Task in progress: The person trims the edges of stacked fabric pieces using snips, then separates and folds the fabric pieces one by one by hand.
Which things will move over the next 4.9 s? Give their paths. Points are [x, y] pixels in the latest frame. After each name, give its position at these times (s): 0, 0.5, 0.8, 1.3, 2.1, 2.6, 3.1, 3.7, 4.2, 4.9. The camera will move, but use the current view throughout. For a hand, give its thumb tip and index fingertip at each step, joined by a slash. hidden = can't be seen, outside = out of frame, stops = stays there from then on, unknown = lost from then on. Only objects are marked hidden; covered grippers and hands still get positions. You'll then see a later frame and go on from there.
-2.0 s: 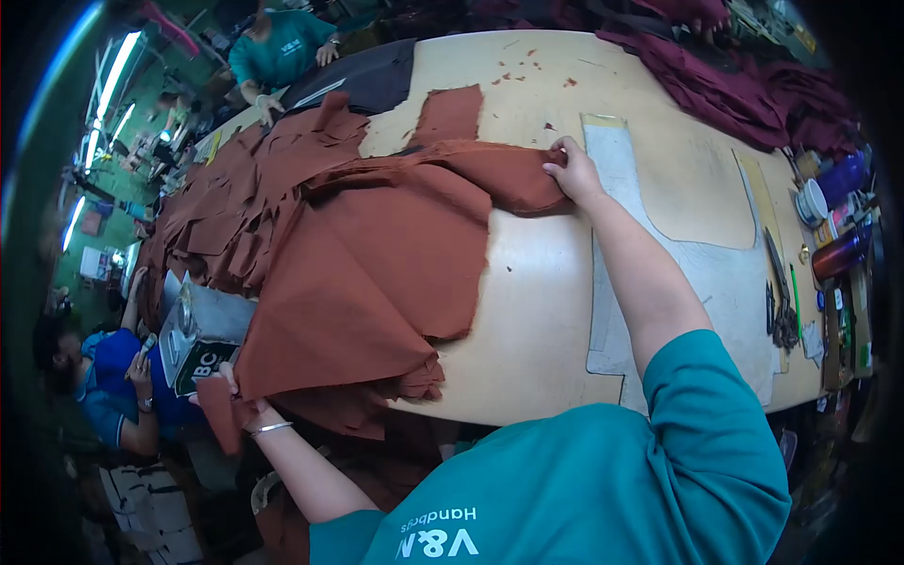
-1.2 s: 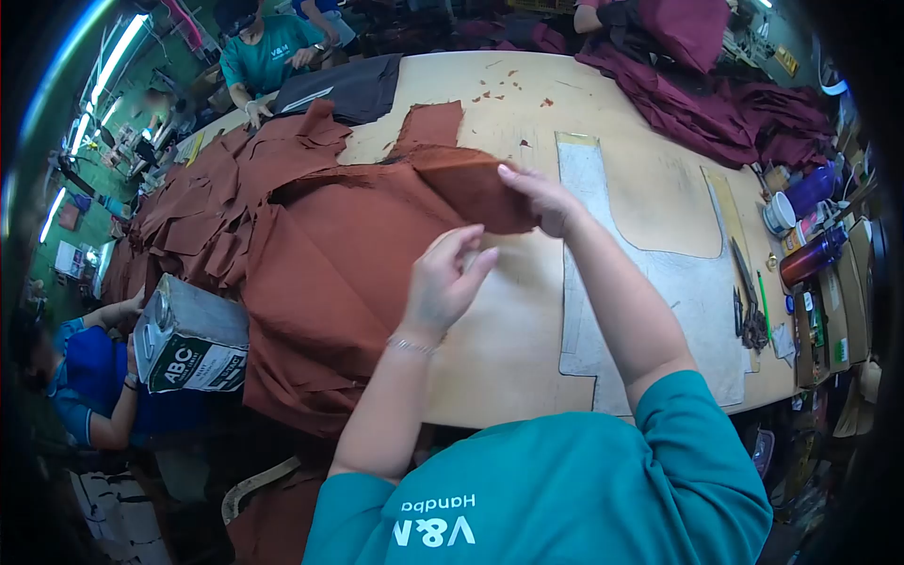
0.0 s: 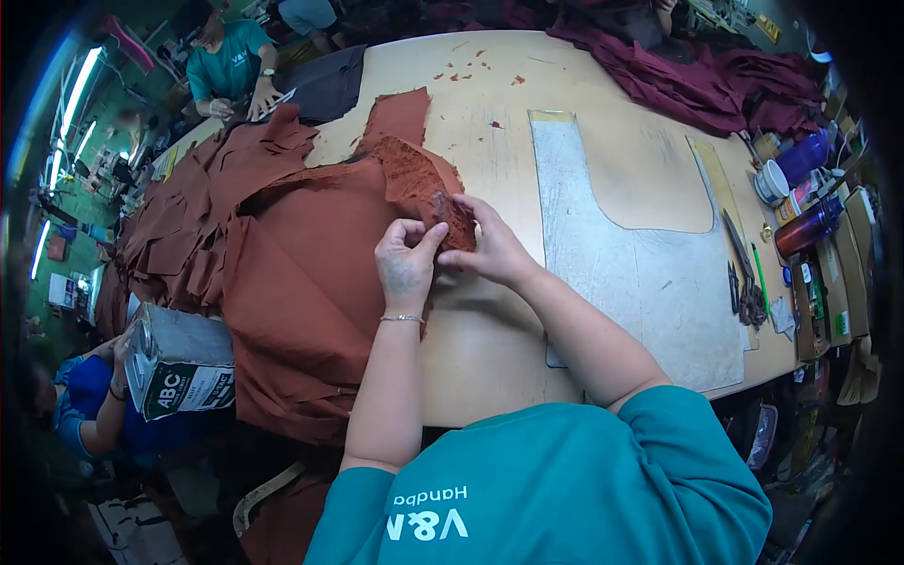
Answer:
stack of rust-brown fabric pieces: [339, 233] [339, 225] [336, 224] [337, 223] [362, 225] [364, 237] [364, 227] [356, 220] [355, 221] [355, 228]
left hand: [437, 225]/[431, 229] [423, 211]/[420, 223] [429, 192]/[424, 208] [430, 190]/[422, 195] [148, 426]/[148, 403] [281, 230]/[279, 223] [256, 225]/[240, 213] [478, 201]/[453, 177] [455, 215]/[449, 203] [467, 254]/[450, 239]
right hand: [442, 261]/[459, 198] [448, 248]/[453, 186] [463, 224]/[444, 173] [441, 186]/[439, 164] [490, 143]/[499, 139] [499, 142]/[509, 137] [498, 152]/[505, 150] [473, 156]/[464, 166] [484, 165]/[458, 174] [484, 173]/[454, 177]

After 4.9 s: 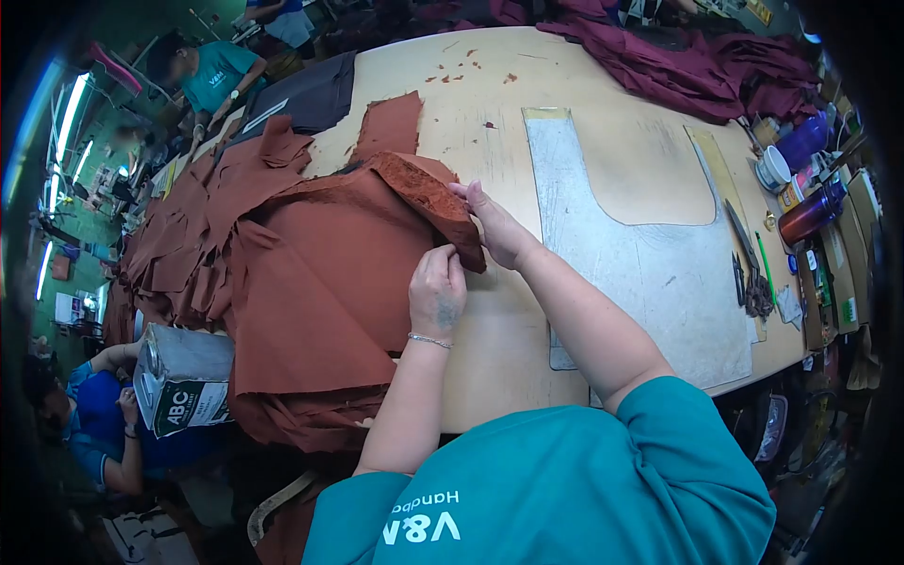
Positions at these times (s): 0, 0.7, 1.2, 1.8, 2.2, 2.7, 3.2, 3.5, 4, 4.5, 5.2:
stack of rust-brown fabric pieces: [350, 240] [350, 239] [353, 241] [355, 236] [366, 236] [350, 235] [362, 227] [359, 240] [339, 260] [344, 251] [339, 251]
left hand: [465, 261]/[446, 246] [438, 240]/[428, 233] [452, 227]/[450, 229] [442, 203]/[441, 211] [284, 232]/[300, 228] [439, 203]/[439, 232] [137, 465]/[131, 440] [207, 489]/[204, 481] [454, 258]/[427, 236] [444, 248]/[422, 228] [412, 239]/[413, 234]
right hand: [475, 178]/[448, 183] [480, 186]/[450, 180] [459, 255]/[459, 184] [473, 217]/[472, 175] [497, 156]/[498, 150] [473, 185]/[472, 163] [478, 148]/[495, 144] [478, 147]/[495, 143] [424, 211]/[433, 216] [460, 186]/[432, 197] [435, 260]/[441, 216]

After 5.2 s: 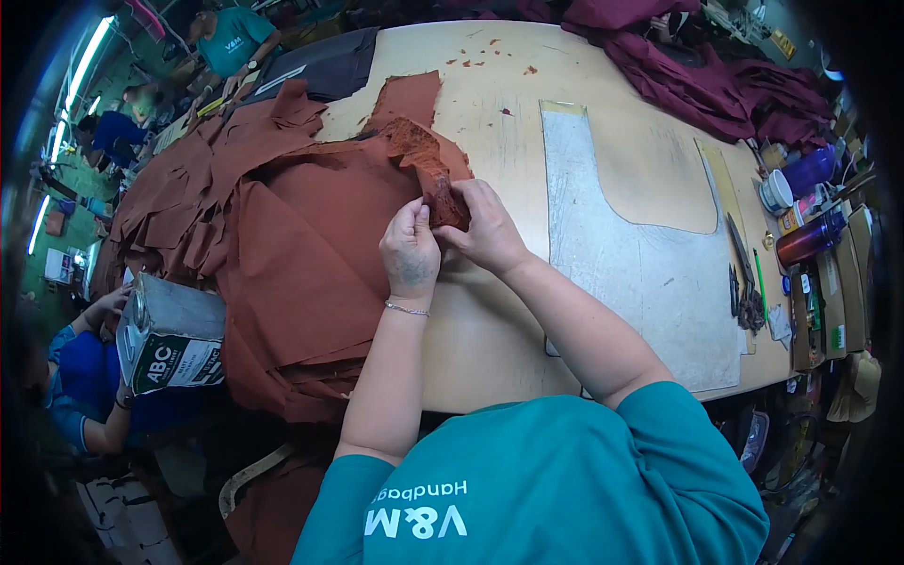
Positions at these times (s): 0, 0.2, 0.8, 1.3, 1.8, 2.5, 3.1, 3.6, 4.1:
stack of rust-brown fabric pieces: [347, 212] [342, 211] [345, 213] [345, 209] [346, 204] [390, 199] [354, 209] [361, 210] [363, 198]
left hand: [423, 207]/[425, 203] [419, 200]/[416, 199] [442, 224]/[429, 196] [440, 218]/[432, 218] [445, 222]/[422, 223] [300, 170]/[317, 159] [172, 378]/[192, 376] [236, 363]/[224, 347] [264, 173]/[257, 161]
right hand: [443, 232]/[455, 188] [458, 213]/[454, 189] [456, 187]/[457, 170] [458, 188]/[458, 170] [472, 198]/[469, 173] [511, 157]/[512, 144] [516, 144]/[526, 142] stops

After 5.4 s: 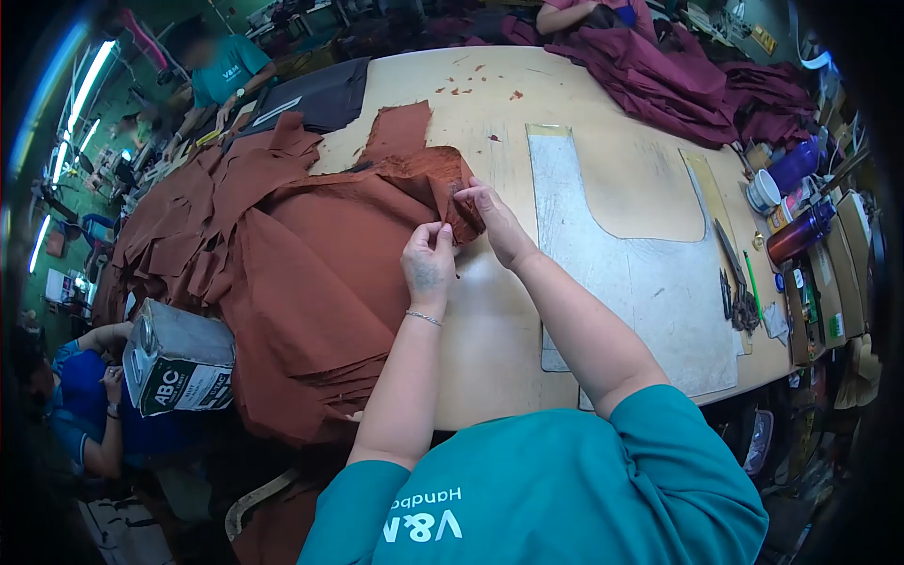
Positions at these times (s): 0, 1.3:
stack of rust-brown fabric pieces: [356, 237] [372, 218]
left hand: [446, 227]/[446, 225] [139, 341]/[133, 301]
right hand: [481, 187]/[458, 200] [507, 181]/[499, 162]

